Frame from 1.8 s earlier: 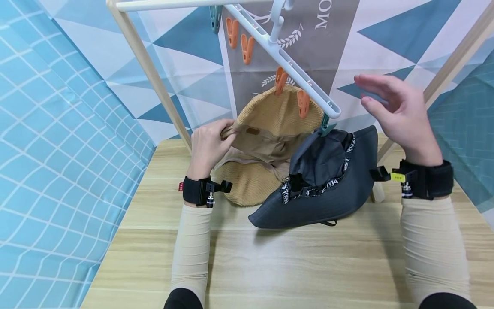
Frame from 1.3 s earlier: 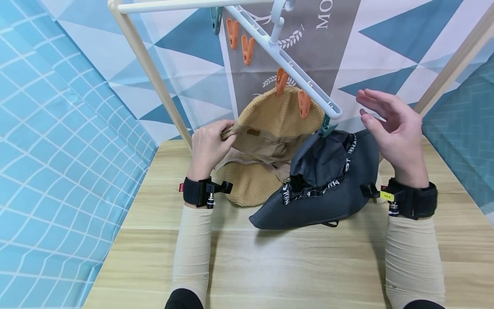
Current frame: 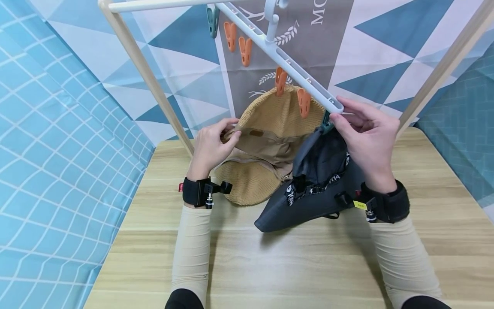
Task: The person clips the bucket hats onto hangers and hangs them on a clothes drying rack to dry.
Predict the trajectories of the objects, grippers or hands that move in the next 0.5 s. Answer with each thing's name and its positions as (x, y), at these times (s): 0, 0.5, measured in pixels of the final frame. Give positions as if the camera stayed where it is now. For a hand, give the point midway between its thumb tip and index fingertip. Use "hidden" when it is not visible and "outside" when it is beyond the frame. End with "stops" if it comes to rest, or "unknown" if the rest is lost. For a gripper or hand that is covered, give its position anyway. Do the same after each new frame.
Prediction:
pale blue clip hanger: (272, 50) (259, 52)
dark gray bucket hat: (318, 182) (325, 162)
right hand: (333, 104) (339, 82)

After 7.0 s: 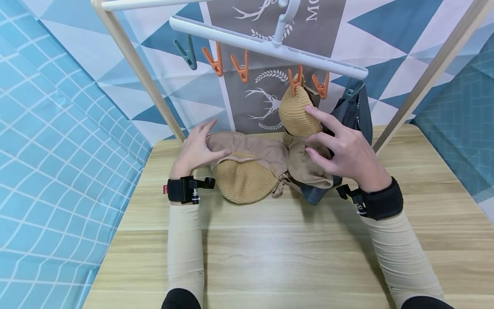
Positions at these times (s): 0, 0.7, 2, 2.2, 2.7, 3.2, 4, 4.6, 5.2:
straw hat with khaki brim: (303, 132) (303, 132) (302, 132) (303, 132) (305, 132) (304, 132) (300, 123) (302, 98) (302, 98)
straw hat with beige brim: (247, 167) (247, 167) (247, 167) (248, 166) (244, 161) (237, 143) (246, 153) hidden (281, 155)
left hand: (218, 135) (218, 150) (215, 157) (213, 157) (197, 147) (171, 139) (170, 147) (191, 152) (207, 144)
right hand: (306, 146) (307, 145) (306, 144) (306, 145) (307, 145) (307, 144) (297, 140) (299, 138) (307, 146)

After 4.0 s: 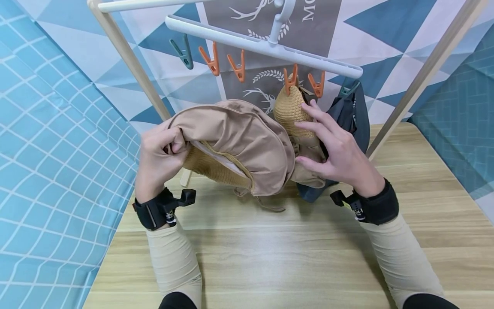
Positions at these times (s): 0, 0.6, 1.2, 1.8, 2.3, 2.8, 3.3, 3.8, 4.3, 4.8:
straw hat with khaki brim: (295, 122) (296, 111) stops
straw hat with beige brim: (235, 149) (259, 154) (269, 153) (271, 144) (267, 148) (255, 157) (264, 174) (272, 176) (278, 154) (276, 156)
left hand: (167, 147) (189, 152) (205, 143) (190, 110) (222, 119) (207, 132) (228, 140) (237, 146) (222, 130) (215, 132)
right hand: (294, 140) (296, 137) (305, 145) (314, 133) (310, 139) (310, 136) (297, 147) (306, 150) (323, 129) (321, 129)

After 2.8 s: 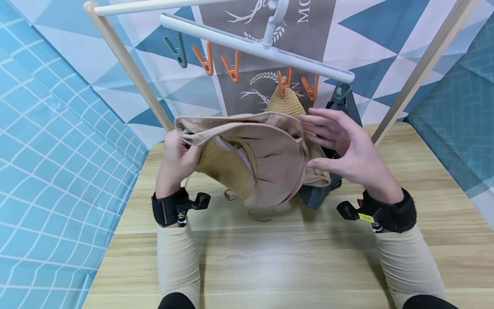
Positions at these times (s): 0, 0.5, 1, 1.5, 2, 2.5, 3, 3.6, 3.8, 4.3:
straw hat with beige brim: (251, 158) (259, 175) (268, 177) (274, 155) (271, 157) (259, 165) (265, 168) (278, 143) (283, 135) (295, 121)
left hand: (203, 133) (224, 141) (233, 147) (218, 131) (212, 134) (205, 127) (214, 133) (206, 118) (201, 115) (203, 113)
right hand: (305, 137) (293, 148) (301, 151) (318, 130) (316, 130) (307, 136) (305, 147) (331, 125) (336, 120) (349, 114)

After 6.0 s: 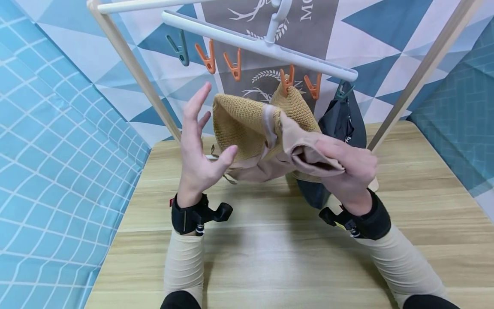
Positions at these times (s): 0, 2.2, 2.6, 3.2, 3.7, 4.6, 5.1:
straw hat with beige brim: (264, 139) (241, 147) (265, 150) (271, 168) (252, 147) (205, 140) (223, 138)
left hand: (213, 113) (174, 108) unknown
right hand: (303, 153) (288, 156) (287, 153) (279, 162) (285, 151) (284, 145) (279, 151)

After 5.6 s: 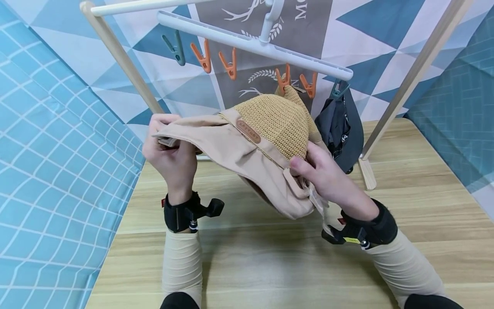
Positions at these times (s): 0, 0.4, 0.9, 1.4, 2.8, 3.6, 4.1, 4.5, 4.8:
straw hat with beige brim: (256, 146) (253, 158) (257, 160) (269, 154) (265, 188) (259, 182) (260, 176) (253, 167) (257, 169)
left hand: (175, 125) (173, 137) (194, 139) (193, 134) (249, 164) (232, 151) (227, 143) (212, 134) (220, 135)
right hand: (279, 151) (277, 150) (286, 151) (287, 155) (278, 176) (281, 175) (282, 173) (273, 162) (273, 171)

